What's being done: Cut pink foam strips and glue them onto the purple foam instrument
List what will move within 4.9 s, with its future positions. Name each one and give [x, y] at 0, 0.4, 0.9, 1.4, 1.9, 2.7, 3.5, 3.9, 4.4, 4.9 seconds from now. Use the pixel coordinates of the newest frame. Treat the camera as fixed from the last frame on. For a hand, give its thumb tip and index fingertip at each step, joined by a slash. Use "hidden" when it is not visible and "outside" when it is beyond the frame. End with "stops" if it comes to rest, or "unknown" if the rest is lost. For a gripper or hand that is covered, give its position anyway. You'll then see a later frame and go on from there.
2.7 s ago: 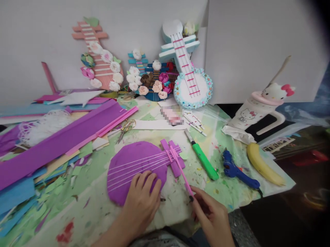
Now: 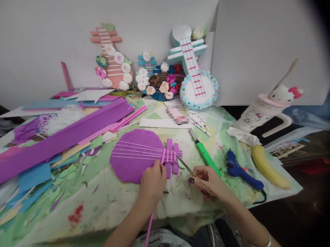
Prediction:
long pink foam strip: [153, 204] [154, 211] [156, 211] [157, 212] [148, 203] [141, 195] [133, 198] [118, 207] [115, 184] [122, 185]
gold-handled scissors: [193, 174] [190, 174] [187, 170] [187, 168] [185, 168] [177, 164] [168, 165] [159, 167] [158, 150] [163, 144]
left hand: [161, 166]/[162, 170] [162, 166]/[161, 169] [162, 165]/[162, 170] [162, 165]/[161, 168] [162, 161]/[164, 167] [163, 154]/[165, 161] [155, 157]/[156, 164] [144, 159]/[146, 166] [131, 144]/[127, 145] [139, 137]/[135, 140]
right hand: [189, 179]/[196, 183] [186, 179]/[196, 183] [184, 176]/[196, 178] [184, 175]/[197, 176] [184, 178]/[192, 175] [171, 168]/[183, 168] [161, 172]/[175, 170] [151, 173]/[165, 171] [150, 154]/[159, 159] [156, 149]/[162, 155]

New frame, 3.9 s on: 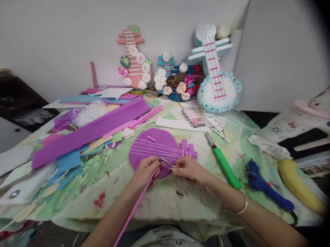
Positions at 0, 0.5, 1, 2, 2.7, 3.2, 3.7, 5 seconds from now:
long pink foam strip: [138, 202] [134, 178] [141, 181] [161, 189] [159, 190] [161, 193] [146, 179] [147, 185]
gold-handled scissors: [176, 169] [176, 152] [183, 147] [192, 146] [191, 149] [191, 146] [186, 161] [177, 171]
short pink foam piece: [151, 139] [151, 139] [154, 134] [181, 158] [181, 159] [180, 160] [156, 144] [164, 153]
left hand: [163, 159]/[163, 166] [150, 143]/[145, 143] [157, 136]/[153, 139] [185, 172]/[180, 174] [189, 167]/[186, 167] [181, 165]/[181, 172] [156, 150]/[159, 150] [163, 158]/[166, 160]
right hand: [169, 173]/[182, 174] [169, 155]/[177, 161] [176, 151]/[181, 157] [180, 162]/[186, 153] [181, 159]/[186, 154] [181, 157]/[185, 152] [181, 166]/[188, 170] [171, 179]/[185, 178]

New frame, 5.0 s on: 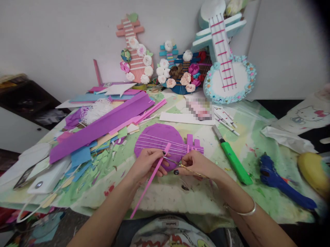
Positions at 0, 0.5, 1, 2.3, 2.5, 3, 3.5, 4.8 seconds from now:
long pink foam strip: [151, 179] [152, 176] [151, 175] [148, 167] [156, 173] [164, 182] [162, 166] [128, 159]
gold-handled scissors: [181, 166] [181, 165] [182, 165] [189, 150] [190, 151] [188, 145] [201, 138] [220, 152]
short pink foam piece: [167, 148] [167, 147] [167, 147] [161, 136] stops
left hand: [167, 153]/[171, 154] [167, 151]/[171, 153] [167, 151]/[170, 152] [157, 152]/[155, 140] [163, 161]/[164, 152] [179, 163]/[172, 165] [170, 156]/[167, 159] [161, 136]/[162, 137]
right hand: [175, 174]/[190, 173] [175, 172]/[190, 172] [175, 168]/[191, 170] [182, 155]/[194, 162] [180, 159]/[185, 161] [175, 158]/[183, 155] [188, 145]/[193, 146] [224, 212]/[206, 212]

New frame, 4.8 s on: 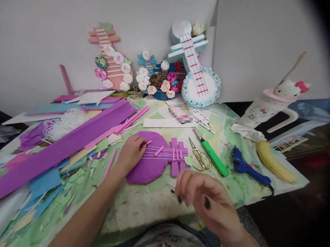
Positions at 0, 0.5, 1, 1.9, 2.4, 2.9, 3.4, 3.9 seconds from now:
short pink foam piece: [148, 143] [147, 139] [150, 149] [174, 165] [175, 166] [173, 165] [173, 166] [176, 166]
left hand: [146, 144]/[147, 144] [144, 143]/[147, 137] [157, 148]/[156, 138] [173, 175]/[175, 159] [172, 175]/[175, 159] [172, 178]/[173, 156] [172, 179]/[173, 157] [172, 178]/[175, 157]

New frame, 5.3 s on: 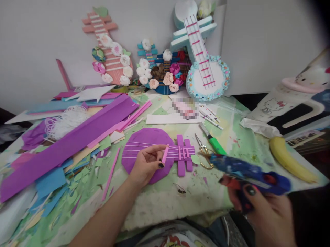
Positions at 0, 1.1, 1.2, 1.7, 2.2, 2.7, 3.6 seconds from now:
short pink foam piece: [165, 155] [181, 181] [186, 190] [183, 182] [176, 173] [176, 175] [182, 186]
blue hot glue gun: hidden [204, 155] [193, 153] [178, 148] [173, 146] [169, 147] [175, 154]
translucent glue stick: hidden hidden hidden hidden hidden [235, 104] [234, 167]
left hand: [165, 165]/[167, 148] [178, 193]/[184, 170] [180, 204]/[190, 178] [179, 197]/[185, 169] [172, 187]/[179, 163] [172, 189]/[179, 165] [181, 203]/[182, 176]

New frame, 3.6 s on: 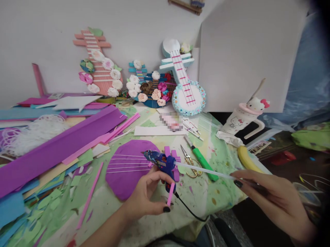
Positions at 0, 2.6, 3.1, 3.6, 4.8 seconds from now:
short pink foam piece: [171, 194] [173, 217] [173, 216] [171, 214] [157, 169]
blue hot glue gun: [164, 164] [166, 173] [167, 172] [166, 169] [194, 180]
translucent glue stick: [211, 172] hidden hidden [218, 205] [245, 193]
left hand: [170, 211]/[171, 185] [166, 238]/[174, 204] [168, 240]/[175, 204] [168, 239]/[173, 200] [158, 181]/[156, 162]

